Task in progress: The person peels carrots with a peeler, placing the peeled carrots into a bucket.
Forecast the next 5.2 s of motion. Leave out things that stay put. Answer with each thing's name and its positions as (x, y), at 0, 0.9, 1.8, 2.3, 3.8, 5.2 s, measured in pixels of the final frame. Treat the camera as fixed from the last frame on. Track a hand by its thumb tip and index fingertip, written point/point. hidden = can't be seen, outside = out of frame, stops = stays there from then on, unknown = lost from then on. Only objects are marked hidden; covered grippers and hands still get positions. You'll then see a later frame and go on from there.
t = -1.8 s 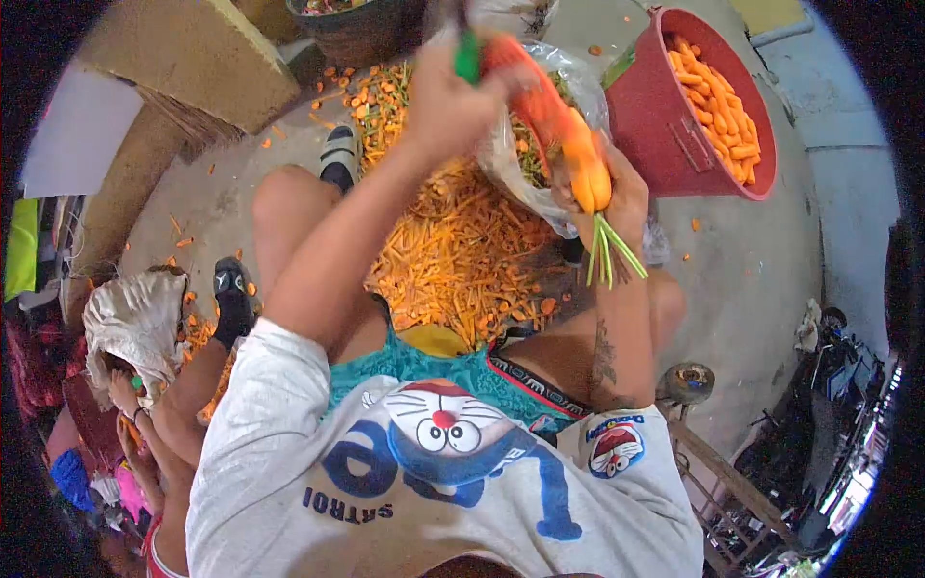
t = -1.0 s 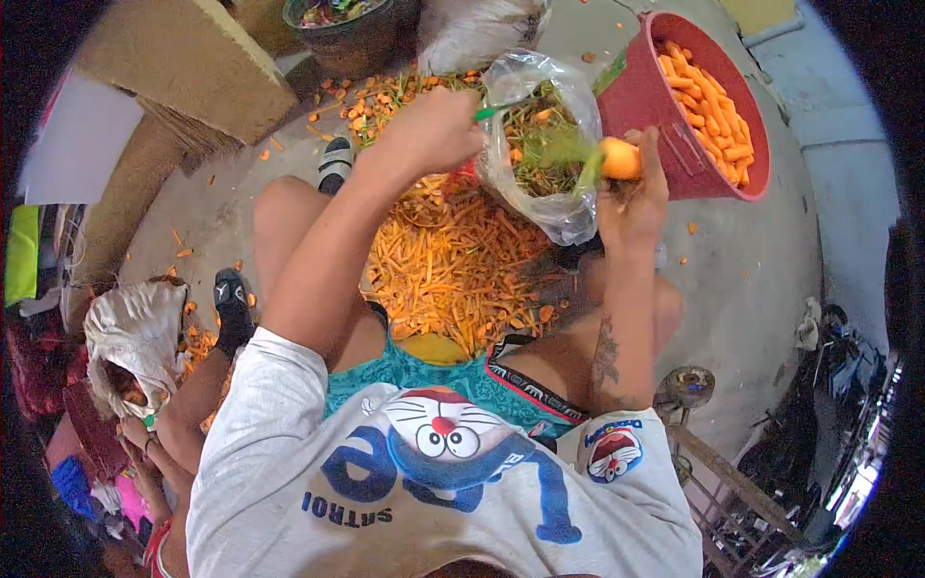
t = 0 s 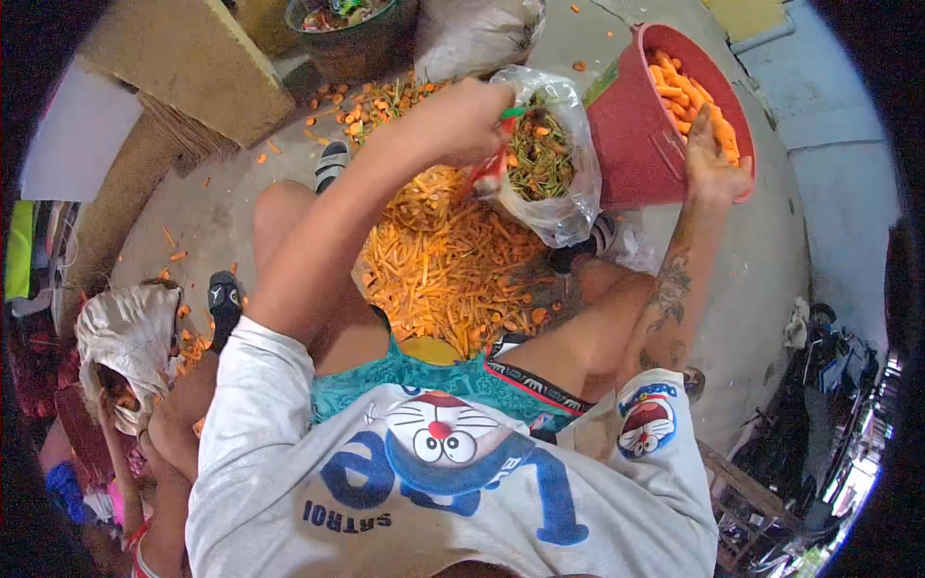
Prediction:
orange-red plastic peeler: (487, 163) (470, 84) (454, 85) (505, 51) (568, 124) (520, 63)
green-handled knife: (517, 111) (489, 48) (470, 46) (456, 11) (518, 65) (447, 31)
slender carrot with a single stem: hidden hidden hidden (591, 104) (594, 171) (575, 154)
left hand: (487, 133)/(490, 119) (460, 69)/(471, 46) (442, 70)/(450, 49) (504, 32)/(488, 29) (566, 99)/(555, 89) (503, 29)/(495, 37)
right hand: (740, 142)/(726, 120) (505, 158)/(522, 155) (541, 176)/(557, 188) (608, 94)/(590, 79) (608, 130)/(581, 117) (593, 143)/(555, 126)

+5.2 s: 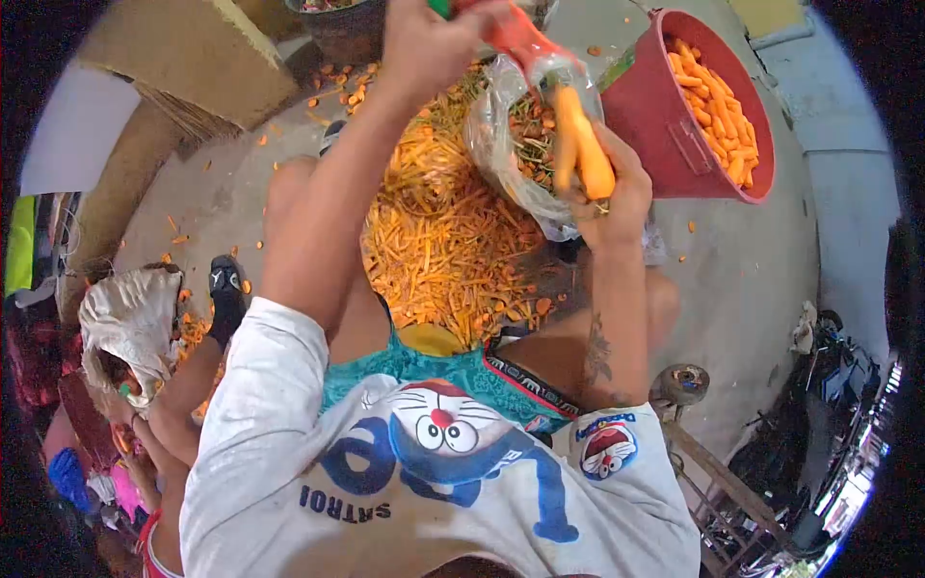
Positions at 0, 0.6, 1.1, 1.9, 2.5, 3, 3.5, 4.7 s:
orange-red plastic peeler: (523, 40) (535, 61) (508, 32) (505, 103) (508, 120) (499, 145) (452, 108) (445, 81)
green-handled knife: (439, 6) (469, 18) (436, 2) (494, 54) (518, 72) (515, 80) (464, 41) (446, 22)
slender carrot with a single stem: (585, 144) (591, 159) (594, 140) (593, 142) (612, 106) (628, 97) hidden hidden
left hand: (505, 3)/(495, 12) (539, 43)/(523, 32) (491, 2)/outside (501, 75)/(498, 50) (503, 96)/(500, 76) (496, 103)/(487, 95) (453, 63)/(443, 48) (442, 43)/(433, 30)
right hand: (606, 134)/(563, 113) (609, 130)/(573, 112) (613, 128)/(573, 115) (610, 136)/(578, 127) (635, 129)/(628, 109) (650, 122)/(643, 99) (504, 137)/(511, 144) (551, 112)/(540, 113)

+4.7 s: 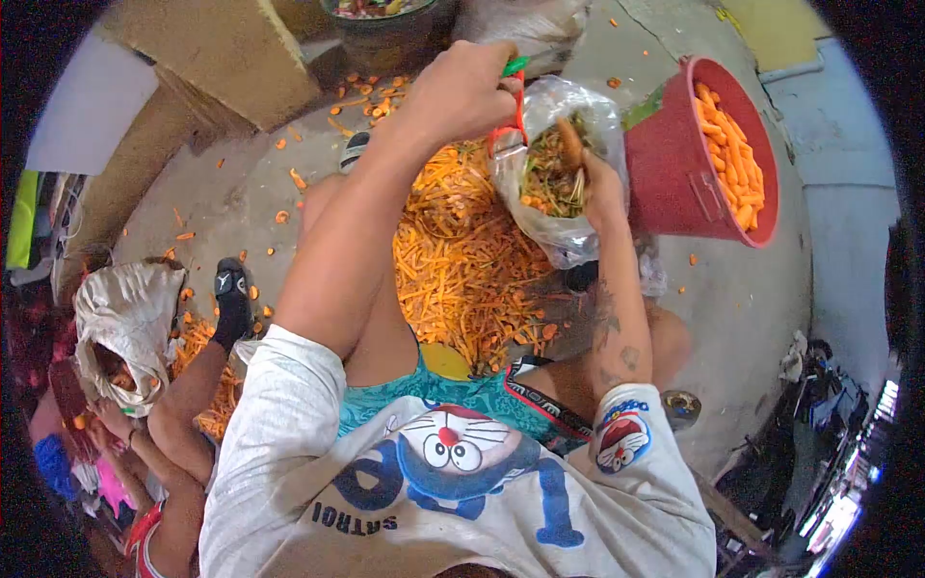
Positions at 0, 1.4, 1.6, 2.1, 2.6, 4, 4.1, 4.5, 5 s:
orange-red plastic peeler: (510, 123) (580, 80) (633, 185) (593, 91) (631, 171) (645, 193) (618, 132) (574, 195) (561, 188)
green-handled knife: (519, 64) (520, 41) (597, 107) (528, 49) (588, 102) (602, 134) (565, 76) (597, 145) (589, 136)
carrot with yellowish stems: (571, 144) (634, 196) (645, 226) (642, 210) (650, 190) (651, 228) (646, 216) (644, 201) (666, 179)
left hand: (513, 85)/(504, 69) (578, 48)/(570, 54) (632, 130)/(619, 119) (589, 49)/(579, 55) (639, 149)/(630, 131) (638, 139)/(626, 129) (617, 116)/(609, 105) (582, 157)/(583, 135) (566, 151)/(566, 134)
right hand: (586, 154)/(574, 153) (658, 185)/(629, 165) (667, 180)/(640, 163) (662, 192)/(631, 172) (670, 177)/(640, 157) (678, 182)/(647, 157) (669, 194)/(637, 169) (648, 191)/(640, 192) (680, 189)/(672, 171)

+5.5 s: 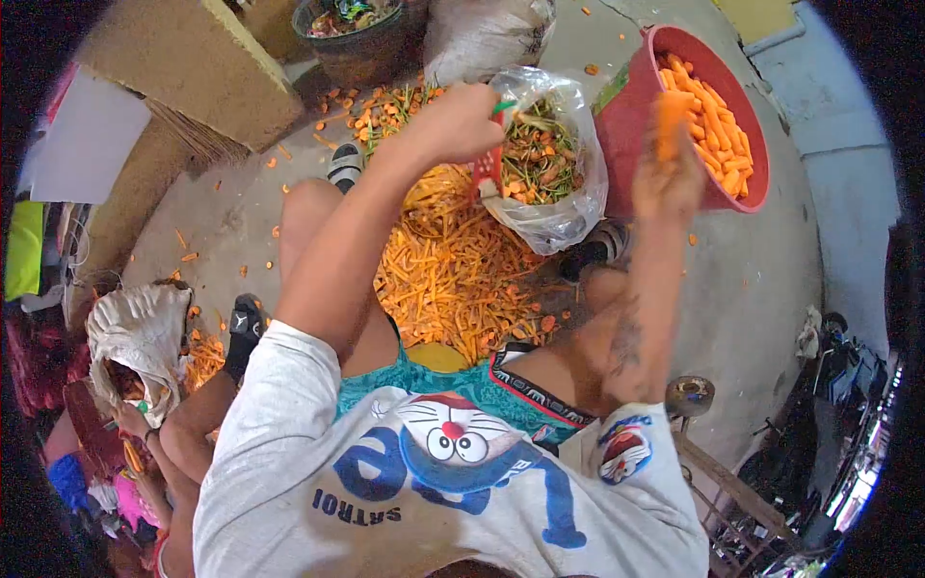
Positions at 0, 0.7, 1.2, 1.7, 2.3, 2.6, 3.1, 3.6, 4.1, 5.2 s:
orange-red plastic peeler: (487, 168) (419, 134) (414, 136) (421, 133) (430, 138) (469, 157) (477, 159) (493, 144) hidden (540, 92)
green-handled knife: (504, 107) (435, 68) (427, 66) (437, 67) (452, 66) (511, 86) (495, 93) (512, 87) (570, 128) (483, 44)
thick carrot with a short stub: hidden hidden hidden hidden (543, 161) (556, 124) (588, 125) (618, 129) (589, 136) (595, 174)
left hand: (493, 125)/(489, 110) (420, 90)/(416, 79) (415, 87)/(412, 74) (425, 87)/(419, 77) (439, 87)/(434, 76) (484, 112)/(483, 91) (485, 114)/(478, 107) (500, 105)/(493, 91) (543, 145)/(541, 116) (541, 70)/(531, 62)
right hand: (686, 125)/(682, 110) (520, 172)/(530, 177) (524, 180)/(522, 191) (513, 162)/(520, 171) (545, 155)/(542, 157) (561, 105)/(552, 104) (600, 138)/(603, 118) (625, 139)/(621, 126) (612, 142)/(601, 129) (618, 152)/(585, 134)

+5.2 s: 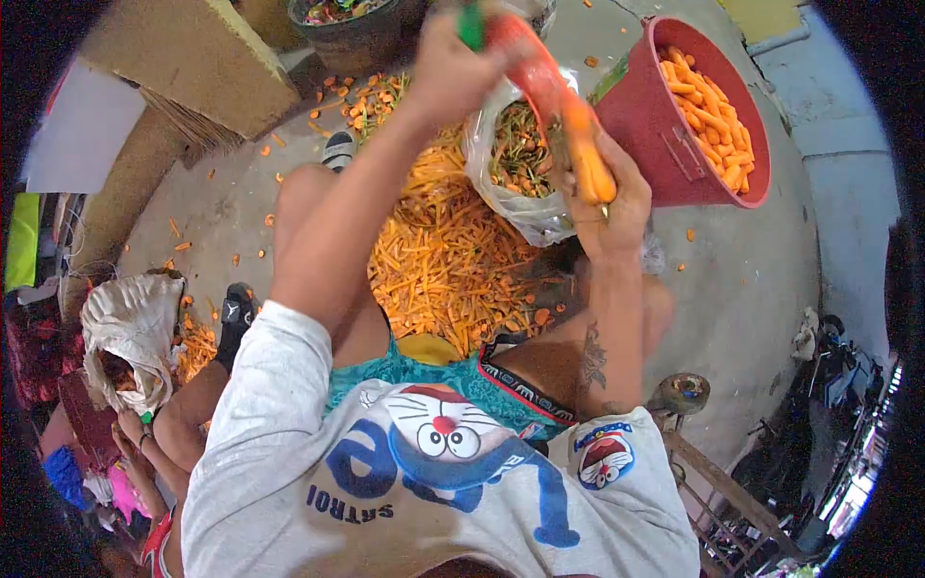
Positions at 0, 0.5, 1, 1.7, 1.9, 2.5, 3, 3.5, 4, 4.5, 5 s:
orange-red plastic peeler: (530, 72) (526, 69) (530, 72) (529, 71) (566, 120) (511, 50) (575, 136) (523, 177) (524, 177) (522, 202) (489, 151)
green-handled knife: (471, 23) (466, 31) (462, 27) (458, 29) (501, 71) (433, 22) (508, 84) (558, 120) (555, 120) (568, 146) (504, 91)
thick carrot with a short stub: (588, 159) (588, 145) (588, 168) (589, 164) (597, 173) (591, 148) (602, 182) (589, 151) (593, 171) (589, 149) hidden
left hand: (532, 50)/(522, 42) (522, 34)/(514, 36) (525, 50)/(517, 44) (523, 45)/(511, 37) (557, 88)/(547, 80) (505, 38)/(494, 29) (565, 101)/(556, 85) (533, 131)/(522, 116) (534, 134)/(529, 114) (540, 159)/(536, 140) (493, 107)/(488, 94)
right hand: (613, 136)/(578, 117) (612, 129)/(574, 108) (607, 143)/(573, 133) (609, 141)/(575, 131) (616, 136)/(579, 121) (616, 140)/(576, 121) (621, 138)/(583, 124) (612, 144)/(571, 135) (599, 136)/(583, 140) (580, 145)/(577, 150) (716, 121)/(693, 94)

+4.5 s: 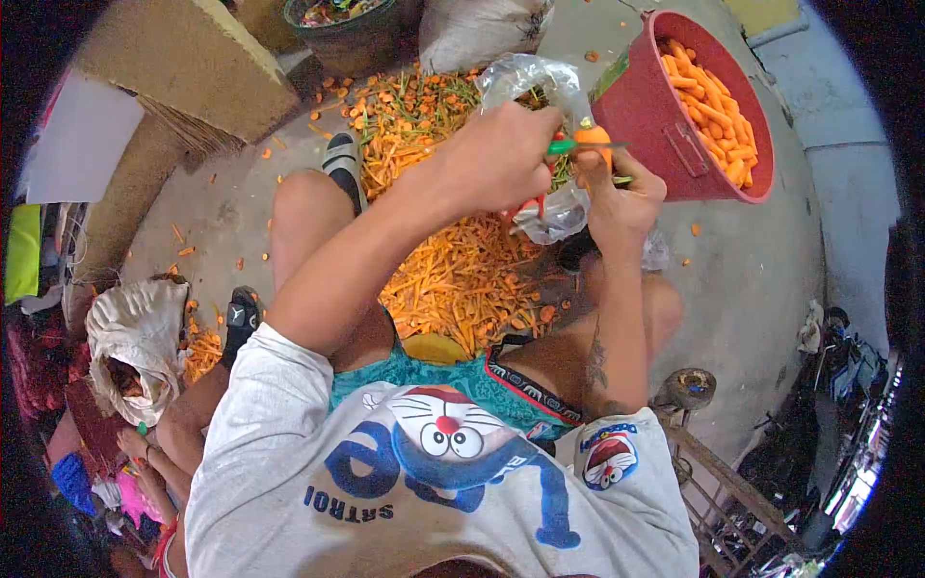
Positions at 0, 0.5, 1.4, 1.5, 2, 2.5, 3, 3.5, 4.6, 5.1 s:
orange-red plastic peeler: (526, 204) (491, 152) (432, 125) (438, 128) (458, 126) (499, 183) (442, 70) (322, 61) (466, 50) (504, 55)
green-handled knife: (571, 146) (505, 90) (443, 60) (451, 61) (467, 63) (515, 124) (380, 30) (281, 45) (392, 18) (440, 21)
carrot with light green stalks: hidden hidden hidden hidden (600, 82) (620, 96) hidden hidden (500, 105) (577, 143)
left hand: (543, 160)/(539, 140) (494, 107)/(489, 93) (434, 75)/(423, 66) (442, 78)/(430, 69) (462, 77)/(453, 65) (516, 149)/(522, 130) (443, 42)/(439, 37) (321, 41)/(313, 44) (457, 22)/(450, 28) (501, 34)/(495, 33)
right hand: (584, 145)/(581, 149) (720, 117)/(696, 90) (500, 172)/(512, 171) (501, 170)/(516, 170) (603, 86)/(603, 75) (638, 108)/(620, 93) (522, 132)/(520, 137) (407, 126)/(411, 124) (515, 81)/(492, 83) (601, 132)/(568, 121)

